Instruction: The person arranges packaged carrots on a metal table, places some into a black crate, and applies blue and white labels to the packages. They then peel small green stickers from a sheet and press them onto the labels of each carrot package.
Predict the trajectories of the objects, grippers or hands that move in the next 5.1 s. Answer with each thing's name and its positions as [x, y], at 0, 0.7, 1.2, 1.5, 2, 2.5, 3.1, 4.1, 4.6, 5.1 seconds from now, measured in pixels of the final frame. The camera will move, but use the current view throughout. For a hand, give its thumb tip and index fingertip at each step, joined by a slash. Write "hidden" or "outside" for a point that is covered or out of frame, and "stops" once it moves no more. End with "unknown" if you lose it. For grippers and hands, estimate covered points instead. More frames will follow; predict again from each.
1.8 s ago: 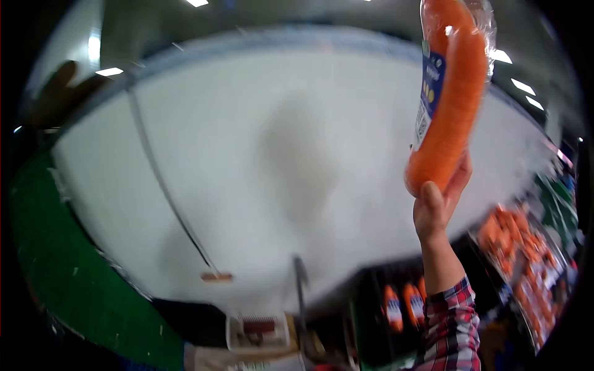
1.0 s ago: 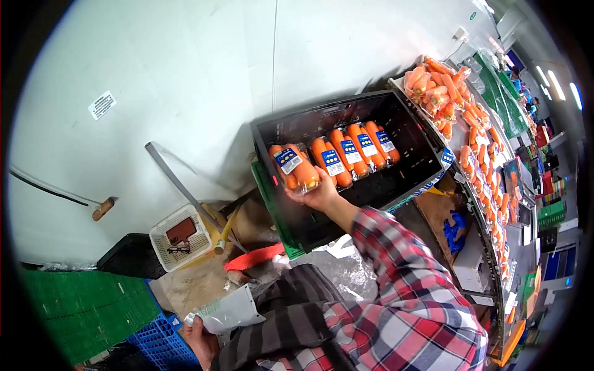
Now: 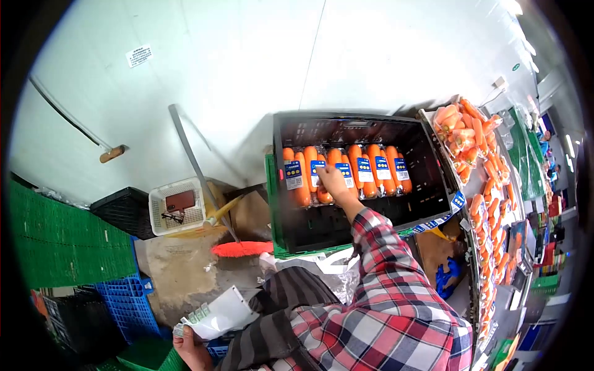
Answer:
sheet of small green stickers: [218, 315] [348, 302] [387, 255] [385, 256] [370, 268] [358, 277] [381, 262] [335, 261] [331, 255] [351, 250]
left hand: [184, 326]/[186, 323] [315, 311]/[314, 311] [369, 263]/[361, 261] [365, 264]/[361, 261] [343, 278]/[341, 271] [341, 283]/[341, 276] [356, 264]/[354, 262] [300, 270]/[301, 266] [296, 266]/[297, 263] [320, 256]/[321, 257]
right hand: [314, 177]/[318, 176] [380, 299]/[388, 307] [396, 278]/[401, 283] [390, 270]/[389, 271] unknown

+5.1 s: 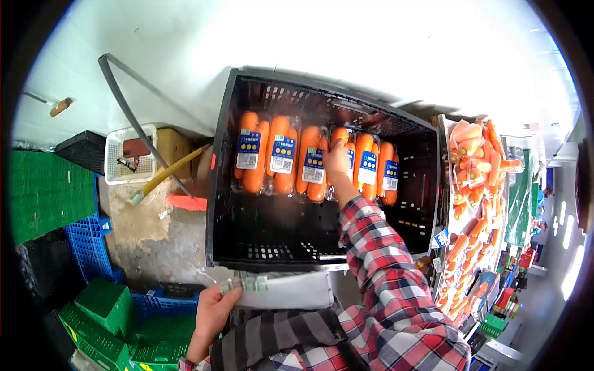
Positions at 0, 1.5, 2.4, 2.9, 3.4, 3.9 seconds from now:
sheet of small green stickers: [280, 290] [323, 283] [347, 284] [348, 283] [354, 284] [371, 319]
left hand: [238, 290]/[241, 288] [283, 271]/[289, 277] [308, 265]/[314, 274] [310, 264]/[314, 271] [314, 270]/[324, 274] [360, 300]/[357, 294]
right hand: [317, 153]/[329, 144] [369, 149]/[376, 150] [329, 267]/[329, 257] [393, 164]/[394, 167] [390, 162]/[394, 159] [370, 308]/[367, 301]

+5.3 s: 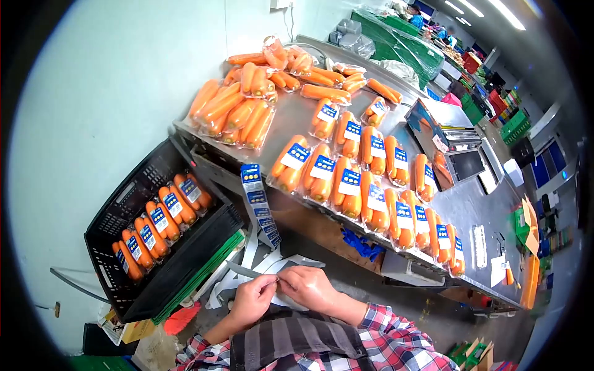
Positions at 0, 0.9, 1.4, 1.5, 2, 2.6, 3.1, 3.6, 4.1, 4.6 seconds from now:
sheet of small green stickers: [269, 281] [284, 225] [269, 213] [272, 212] [271, 207] [248, 189] [274, 142] [267, 138] [248, 144] [237, 129]
left hand: [274, 285]/[274, 279] [265, 216]/[275, 199] [250, 205]/[260, 192] [254, 205]/[264, 193] [247, 200]/[257, 183] [207, 190]/[217, 164] [221, 188]/[236, 158] [224, 172]/[230, 163] [231, 182]/[237, 167] [218, 179]/[217, 160]
right hand: [282, 285]/[282, 278] [290, 203]/[291, 194] [270, 191]/[272, 176] [276, 188]/[276, 177] [308, 143]/[309, 149] [302, 151]/[307, 157] [306, 160]/[307, 158] [304, 164]/[304, 161] [289, 157]/[288, 156] [276, 166]/[276, 147]

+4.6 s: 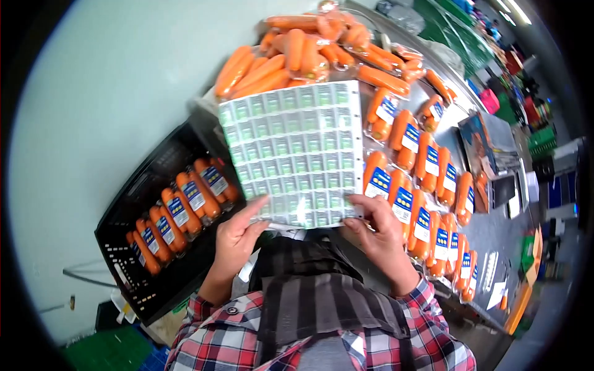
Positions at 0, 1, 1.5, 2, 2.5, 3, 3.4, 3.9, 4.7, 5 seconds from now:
sheet of small green stickers: [295, 156] [325, 197] [350, 226] [357, 243] [361, 231] [333, 224] [342, 224] [370, 236] [389, 242] [390, 244]
left hand: [266, 224]/[265, 198] [307, 243]/[310, 215] [312, 244]/[315, 223] [318, 226]/[310, 236] [335, 207]/[326, 215] [307, 200]/[296, 208] [317, 198]/[304, 206] [349, 208]/[335, 214] [381, 212]/[373, 216] [380, 214]/[372, 220]
right hand: [348, 223]/[353, 200] [357, 240]/[358, 215] [386, 238]/[392, 227] [397, 242]/[395, 219] [390, 229]/[392, 223] [386, 165]/[386, 172] [411, 169]/[416, 176] [407, 188]/[416, 184] [429, 220]/[429, 223] [425, 208]/[427, 213]

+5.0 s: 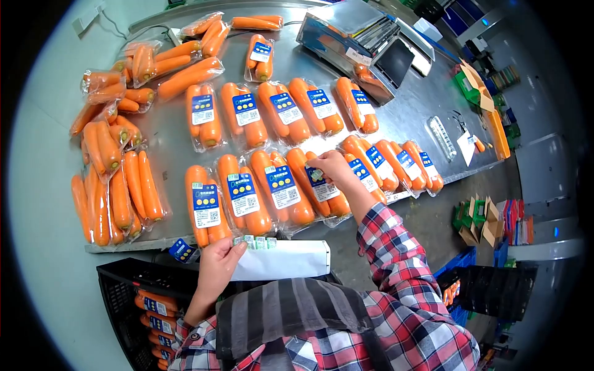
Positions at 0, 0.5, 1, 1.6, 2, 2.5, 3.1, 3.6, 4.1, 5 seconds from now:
sheet of small green stickers: [280, 259] [284, 265] [313, 264] [344, 257] [382, 232] [394, 228] [405, 220] [403, 218] [399, 216] [327, 247]
left hand: [245, 245]/[244, 253] [247, 251]/[247, 262] [275, 253]/[274, 263] [314, 237]/[312, 246] [358, 222]/[358, 230] [371, 216]/[370, 225] [382, 208]/[380, 218] [374, 194]/[377, 207] [364, 193]/[375, 207] [293, 276]/[267, 266]
right hand: [310, 165]/[317, 165] [353, 150]/[359, 146] [351, 166]/[354, 156] [346, 228]/[347, 225] [372, 150]/[371, 154] [408, 145]/[409, 140] [403, 176]/[398, 169] [413, 175]/[411, 175] [424, 153]/[428, 153] [354, 88]/[359, 84]

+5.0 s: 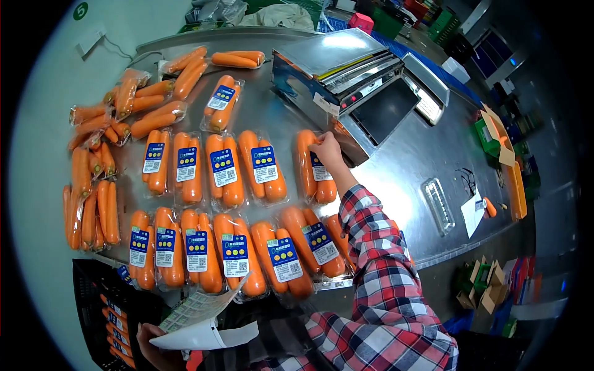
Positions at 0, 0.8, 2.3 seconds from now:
sheet of small green stickers: [204, 325] [156, 270] [111, 260]
left hand: [161, 333]/[137, 318] [162, 317]/[142, 293] [85, 250]/[86, 258]
right hand: [310, 145]/[321, 140] [211, 277]/[202, 268] [170, 175]/[175, 176]

